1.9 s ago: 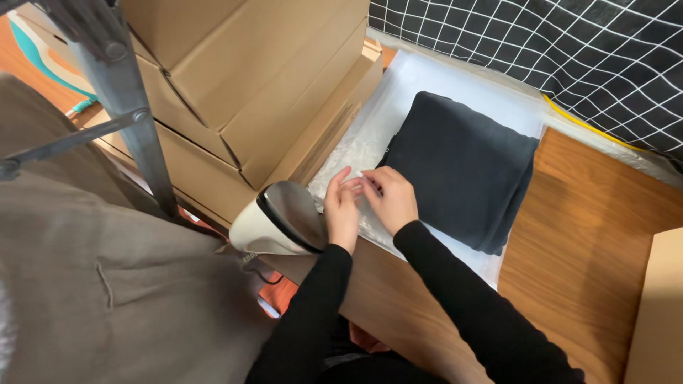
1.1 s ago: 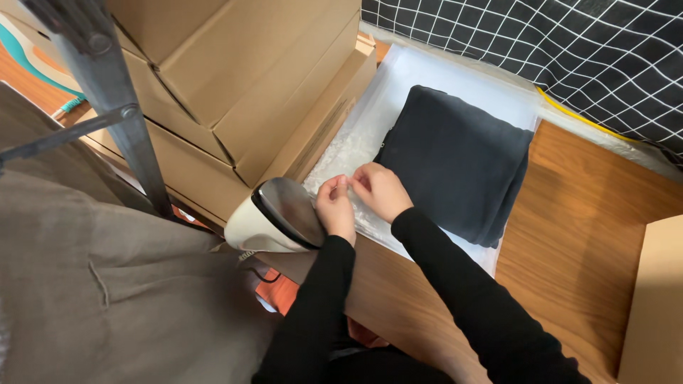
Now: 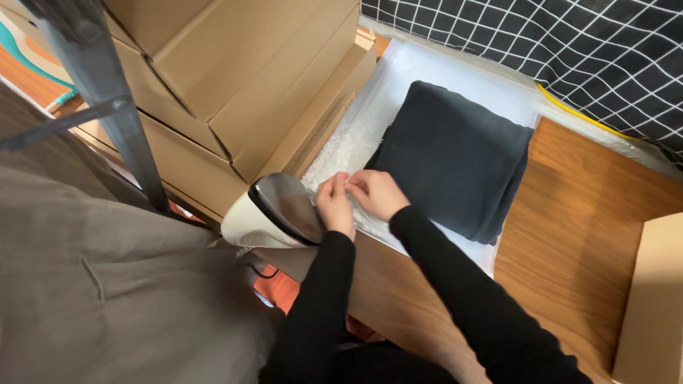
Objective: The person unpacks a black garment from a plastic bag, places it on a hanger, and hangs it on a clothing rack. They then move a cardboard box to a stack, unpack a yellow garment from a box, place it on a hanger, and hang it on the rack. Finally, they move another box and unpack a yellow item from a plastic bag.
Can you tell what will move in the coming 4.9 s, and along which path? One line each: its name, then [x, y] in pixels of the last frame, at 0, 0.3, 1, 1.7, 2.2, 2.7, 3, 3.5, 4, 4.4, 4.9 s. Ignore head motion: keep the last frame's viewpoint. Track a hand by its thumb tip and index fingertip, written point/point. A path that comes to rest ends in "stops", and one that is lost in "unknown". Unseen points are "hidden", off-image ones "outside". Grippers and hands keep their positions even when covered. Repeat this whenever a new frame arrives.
black trousers: [455, 161] [455, 161] [455, 161] [457, 164] [504, 189] [520, 272] [486, 335] outside outside outside outside
clear plastic bag: [371, 132] [370, 133] [371, 136] [400, 116] [400, 116] [400, 116] [400, 116] [400, 116] [400, 116] hidden hidden
left hand: [341, 172]/[343, 172] [337, 174]/[343, 175] [334, 178]/[327, 168] [387, 158]/[360, 156] [466, 179]/[420, 184] [457, 305]/[425, 280] outside/[399, 377] outside outside outside outside
right hand: [344, 189]/[345, 188] [341, 192]/[342, 191] [404, 226]/[402, 220] [503, 213]/[507, 227] [524, 209]/[514, 211] [548, 305]/[538, 269] [517, 333]/[485, 287] [477, 380]/[440, 324] outside outside outside

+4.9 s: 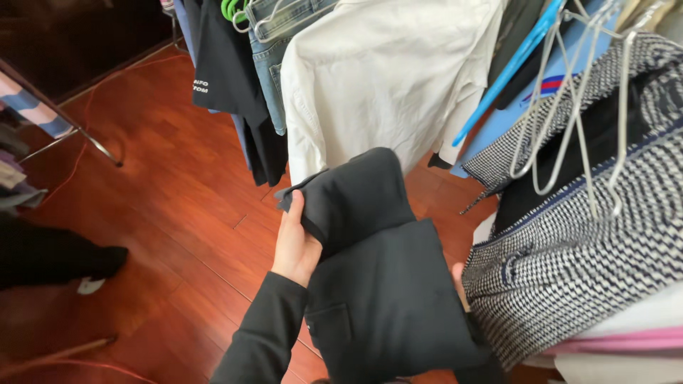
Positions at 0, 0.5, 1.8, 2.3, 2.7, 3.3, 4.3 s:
black trousers: [379, 272] [371, 245] [358, 220] [334, 250] [328, 264] [326, 272] [344, 251]
left hand: [295, 192]/[301, 189] [373, 212]/[346, 220] [333, 273]/[337, 239] [338, 205]/[344, 218] [356, 196]/[343, 200] [324, 250]/[324, 236] [345, 169]/[340, 176]
right hand: [424, 283]/[414, 283] [383, 241]/[385, 241] [409, 181]/[404, 173] [392, 234]/[411, 231] [359, 306]/[356, 300] [379, 272]/[373, 273] [483, 304]/[481, 321]

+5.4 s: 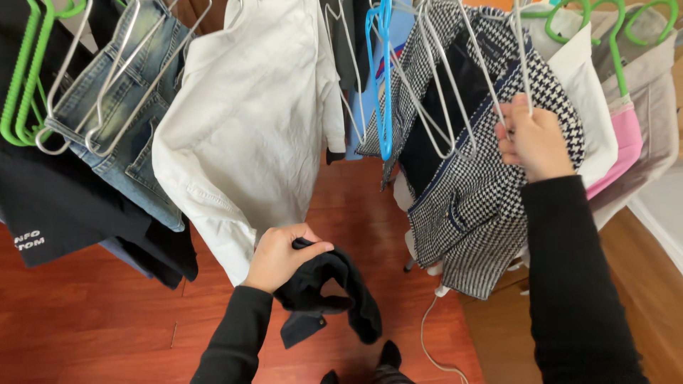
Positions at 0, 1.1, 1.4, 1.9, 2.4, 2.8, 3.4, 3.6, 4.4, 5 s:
black trousers: [326, 288] [340, 328] [337, 324] [353, 314] [279, 312] [250, 300] [275, 313] [284, 301] [257, 309] [310, 299]
white wire hanger: [502, 64] [394, 223] [415, 194] [425, 202] [371, 282] [329, 292] [343, 281] [346, 289] [272, 261] [337, 277]
left hand: [327, 248]/[314, 251] [317, 333]/[316, 318] [285, 329]/[279, 322] [295, 328]/[300, 302] [255, 278]/[259, 254] [238, 265]/[237, 244] [324, 295]/[321, 246] [298, 274]/[279, 246] [183, 281]/[182, 260] [270, 276]/[258, 265]
right hand: [515, 95]/[492, 113] [370, 303]/[375, 294] [378, 285]/[384, 275] [380, 287]/[390, 278] [414, 354]/[402, 348] [388, 345]/[406, 361] [362, 325]/[344, 321] [379, 331]/[354, 325] [390, 290]/[394, 282] [393, 301]/[396, 287]

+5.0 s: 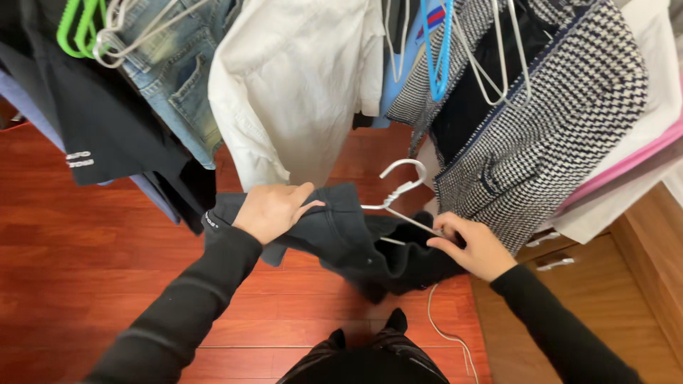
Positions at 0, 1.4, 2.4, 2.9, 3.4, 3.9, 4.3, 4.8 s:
black trousers: [347, 237] [532, 142] [519, 117] [519, 117] hidden hidden hidden hidden
white wire hanger: [379, 213] [577, 13] outside hidden hidden hidden hidden hidden
left hand: [316, 206]/[304, 196] [443, 92]/[456, 98] [439, 140]/[448, 145] [650, 177]/[652, 181] outside outside outside outside
right hand: [429, 244]/[433, 231] [630, 73]/[615, 95] outside outside outside outside outside outside

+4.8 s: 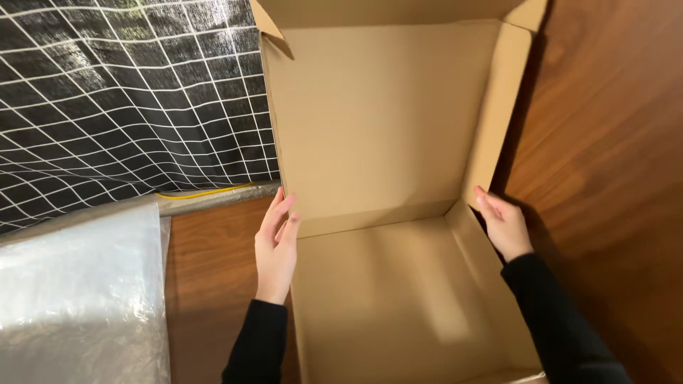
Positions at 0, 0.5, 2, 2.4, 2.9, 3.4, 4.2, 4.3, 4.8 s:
cardboard mailer box: [390, 229] [395, 273] [398, 328] [398, 331] [401, 333] [368, 330] [346, 330] [341, 319] [370, 352]
left hand: [294, 215]/[291, 199] [275, 264]/[278, 250] outside outside outside outside/[58, 369] outside/[128, 310] [94, 349]/[125, 303] outside/[144, 313]
right hand: [475, 198]/[474, 192] [515, 264]/[505, 255] outside outside outside/[652, 342] outside/[669, 381] [595, 378]/outside [563, 360]/[580, 335] outside/[611, 365]

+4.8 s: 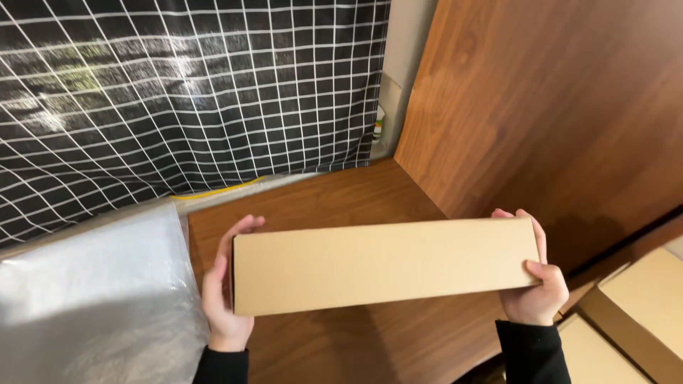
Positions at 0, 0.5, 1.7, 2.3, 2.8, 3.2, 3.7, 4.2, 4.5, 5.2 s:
cardboard mailer box: [382, 265] [367, 298] outside outside outside outside outside outside stops
cardboard mailer box: [590, 357] [590, 357] [590, 357] [590, 357] [590, 357] [590, 357] [590, 357] outside outside outside
left hand: [217, 261]/[247, 223] [260, 300]/[286, 301] outside outside [627, 325]/[603, 320] [630, 301]/[613, 296] [627, 301]/[590, 291] [520, 353]/[483, 360] [525, 374]/[495, 377] outside
right hand: [530, 271]/[515, 216] [469, 312]/[454, 320] outside outside outside outside outside outside outside outside

